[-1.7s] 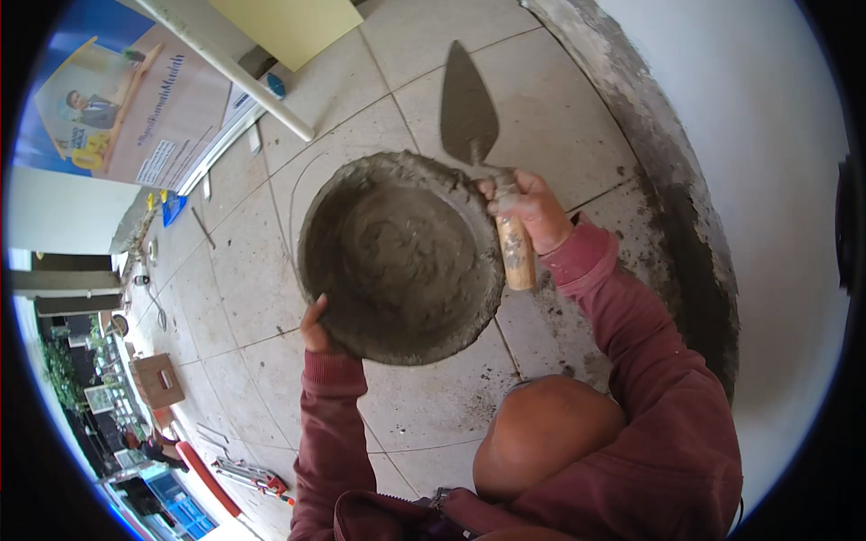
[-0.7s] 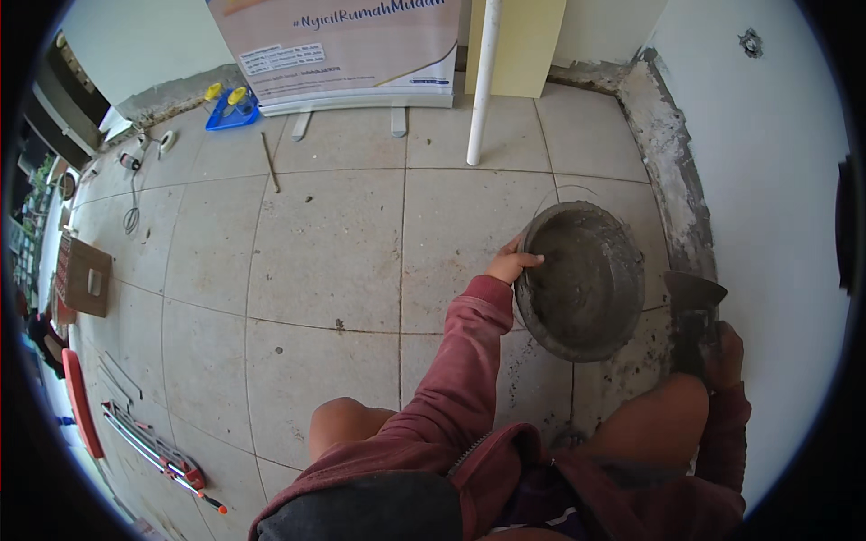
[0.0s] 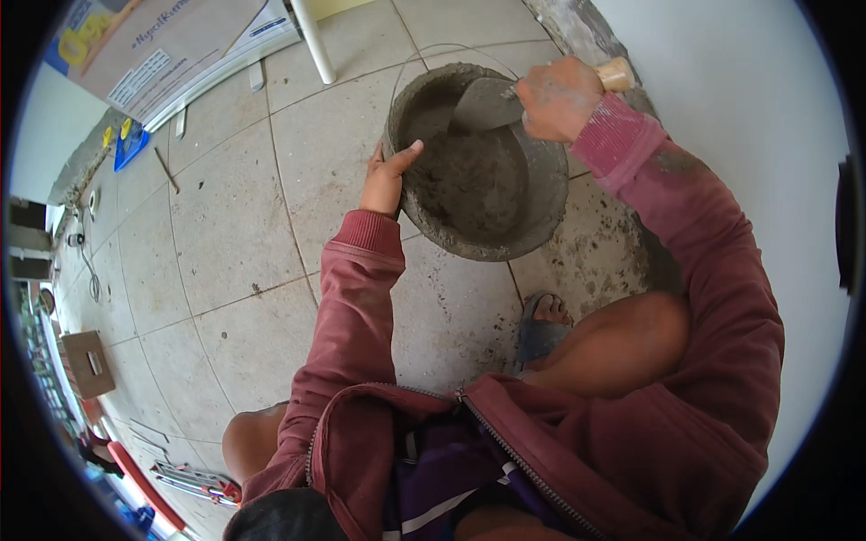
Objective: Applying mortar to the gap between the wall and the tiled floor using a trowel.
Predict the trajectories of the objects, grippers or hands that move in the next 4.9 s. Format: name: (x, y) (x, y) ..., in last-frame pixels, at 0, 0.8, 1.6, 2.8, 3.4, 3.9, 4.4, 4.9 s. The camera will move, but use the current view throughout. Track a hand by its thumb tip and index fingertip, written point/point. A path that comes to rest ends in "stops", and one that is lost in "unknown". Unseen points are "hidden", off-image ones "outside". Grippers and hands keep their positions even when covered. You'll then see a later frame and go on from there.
mortar-coated bucket: (476, 162) (507, 163) (502, 165) (515, 158) (523, 163) (524, 162) (533, 163) (510, 160)
wooden-handled trowel: (511, 97) (519, 129) (538, 153) (551, 177) (557, 179) (548, 180) (557, 188) (565, 200)
left hand: (416, 142)/(411, 128) (452, 140)/(451, 117) (443, 139)/(444, 117) (465, 125)/(467, 109) (484, 139)/(479, 114) (477, 135)/(477, 114) (496, 139)/(494, 116) (450, 124)/(454, 110)
right hand: (536, 113)/(545, 106) (536, 145)/(544, 138) (563, 178)/(569, 170) (573, 200)/(576, 196) (572, 193)/(580, 191) (569, 203)/(569, 190) (576, 208)/(582, 200) (584, 225)/(587, 213)

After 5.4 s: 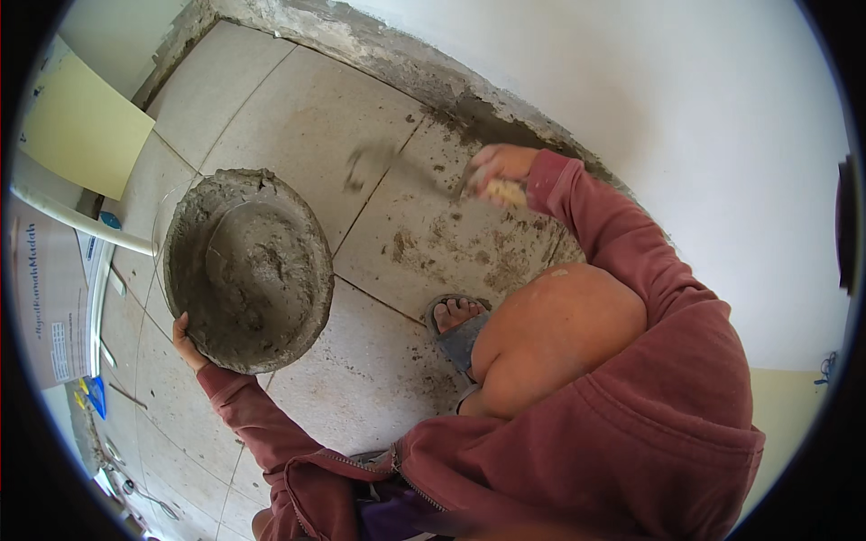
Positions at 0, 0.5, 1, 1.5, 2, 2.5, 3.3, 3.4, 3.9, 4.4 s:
mortar-coated bucket: (249, 270) (256, 264) (272, 250) (273, 247) (256, 266) (252, 267) (248, 273) (251, 268) (253, 267) (257, 264)
wooden-handled trowel: (447, 183) (465, 156) (337, 215) (350, 239) (491, 156) (438, 159) (454, 128) (466, 125) (500, 137) (470, 132)
left hand: (183, 315)/(195, 295) (185, 311)/(193, 290) (229, 275)/(213, 242) (204, 283)/(203, 258) (187, 313)/(195, 302) (187, 314)/(195, 300) (185, 322)/(193, 304) (188, 317)/(198, 296) stops
right hand: (475, 186)/(472, 188) (498, 187)/(489, 187) (365, 220)/(368, 202) (381, 246)/(388, 222) (508, 159)/(515, 174) (450, 207)/(461, 196) (456, 157)/(466, 162) (466, 156)/(476, 162) (503, 154)/(507, 164) (472, 165)/(483, 169)

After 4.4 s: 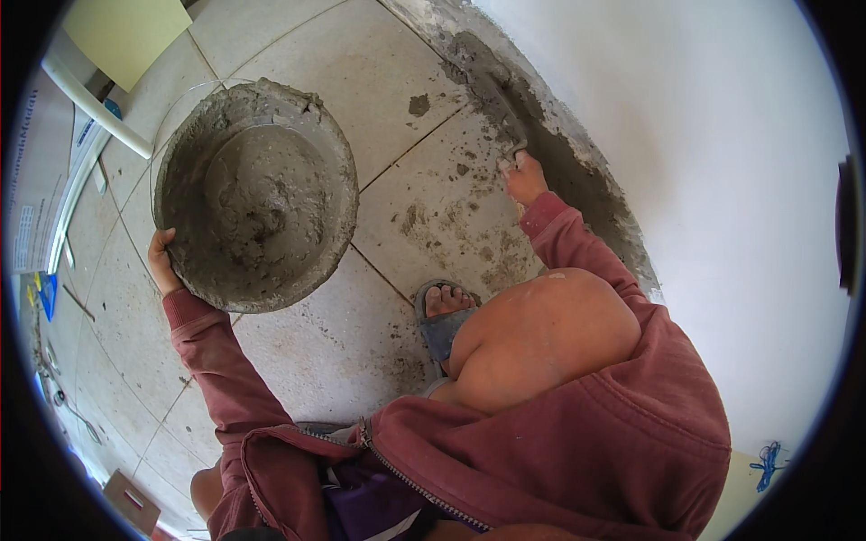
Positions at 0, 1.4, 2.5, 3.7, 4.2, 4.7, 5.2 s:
wooden-handled trowel: (507, 131) (516, 138) (518, 119) (546, 144) (523, 174) (529, 147) (529, 177)
right hand: (500, 163)/(507, 169) (517, 169)/(518, 174) (515, 151)/(521, 147) (544, 172)/(548, 181) (521, 208)/(530, 207) (528, 173)/(528, 173) (522, 208)/(532, 218)

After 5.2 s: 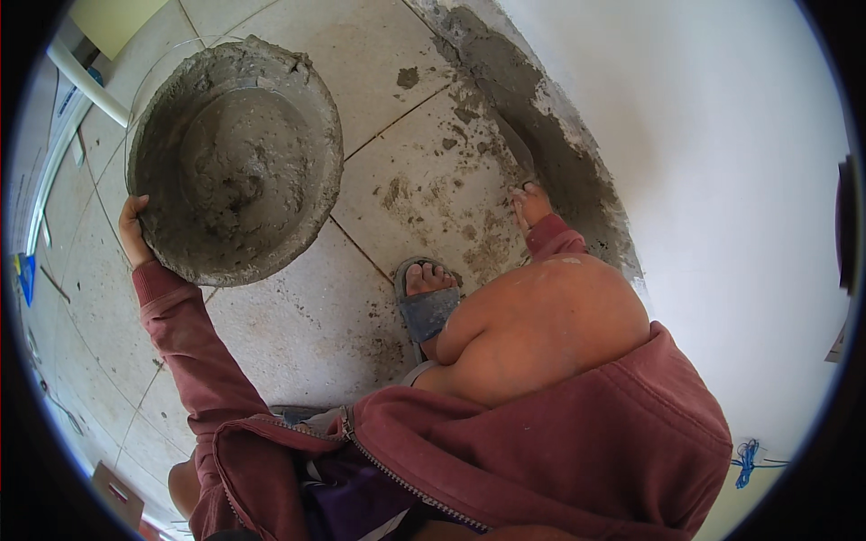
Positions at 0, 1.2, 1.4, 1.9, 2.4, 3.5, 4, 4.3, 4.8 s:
wooden-handled trowel: (520, 158) (487, 154) (507, 126) (518, 143) (490, 100) (485, 66) (475, 75) (456, 71) (489, 83)
left hand: (142, 198)/(153, 189) (145, 192)/(163, 175) (141, 199)/(156, 184) (142, 197)/(154, 183) (138, 204)/(155, 186) (145, 195)/(161, 180) (144, 201)/(157, 185) (140, 207)/(156, 189) (134, 215)/(144, 198)
right hand: (511, 189)/(521, 200) (489, 183)/(495, 183) (507, 150)/(507, 156) (516, 167)/(521, 178) (487, 123)/(493, 132) (479, 92)/(483, 98) (470, 99)/(471, 108) (451, 95)/(457, 104) (486, 106)/(486, 115)

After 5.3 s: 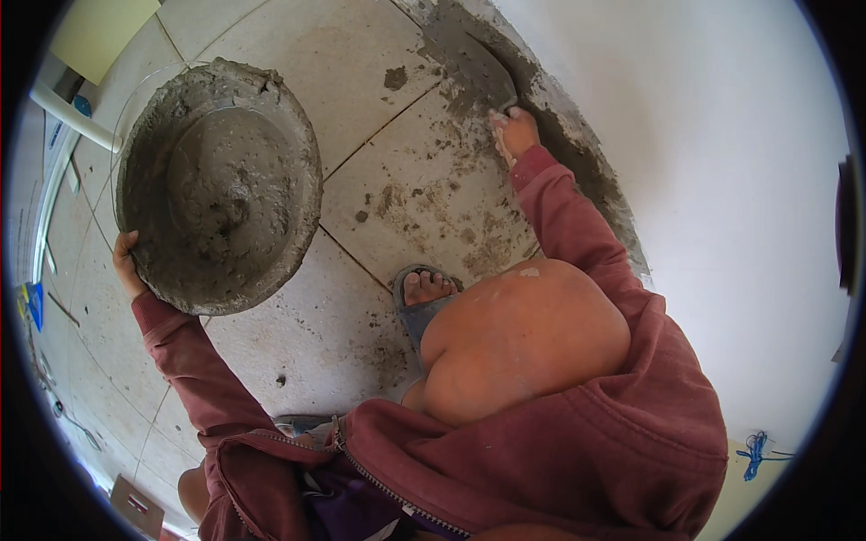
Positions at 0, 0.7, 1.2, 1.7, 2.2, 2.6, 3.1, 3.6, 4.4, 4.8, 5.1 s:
mortar-coated bucket: (218, 187) (219, 181) (206, 191) (261, 171) (268, 168) (262, 161) (281, 162) (260, 158) (241, 166) (232, 170) (212, 186)
wooden-handled trowel: (492, 87) (509, 141) (544, 149) (356, 111) (377, 185) (560, 193) (490, 178) (500, 138) (531, 166) (562, 168) (535, 164)
left hand: (132, 236)/(141, 219) (134, 227)/(148, 211) (125, 235)/(140, 210) (179, 192)/(180, 157) (175, 195)/(180, 158) (155, 193)/(162, 173) (173, 176)/(180, 173) (150, 188)/(156, 191) (129, 191)/(141, 198) (127, 205)/(138, 203) (122, 230)/(136, 226)
right hand: (492, 108)/(495, 118) (507, 171)/(512, 175) (542, 177)/(540, 186) (392, 132)/(392, 103) (415, 199)/(426, 180) (573, 216)/(574, 227) (496, 222)/(495, 220) (500, 172)/(508, 169) (528, 206)/(540, 194) (551, 204)/(555, 199) (528, 210)/(539, 201)

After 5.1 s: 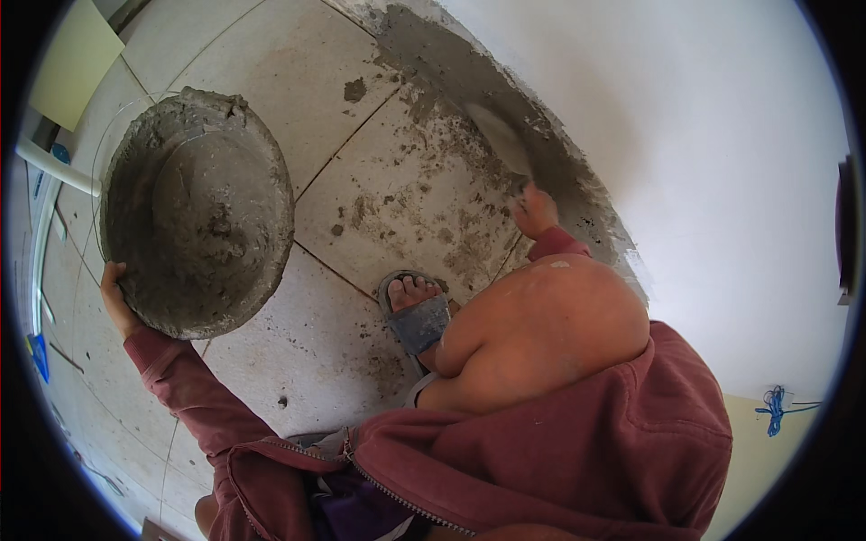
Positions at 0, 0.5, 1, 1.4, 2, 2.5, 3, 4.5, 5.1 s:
wooden-handled trowel: (511, 156) (492, 123) (497, 130) (520, 153) (506, 113) (444, 83) (489, 103) (481, 96) (388, 74)
left hand: (116, 263)/(129, 258) (120, 264)/(128, 262) (120, 262)/(133, 252) (120, 263)/(132, 253) (119, 263)/(128, 252) (129, 252)/(141, 239) (120, 252)/(135, 234) (130, 274)/(138, 263) (137, 284)/(143, 283)
right hand: (509, 201)/(520, 191) (487, 157)/(491, 157) (493, 156)/(499, 165) (516, 181)/(520, 183) (499, 140)/(504, 144) (446, 111)/(458, 114) (500, 140)/(500, 138) (490, 99)/(497, 117) (390, 124)/(398, 118)

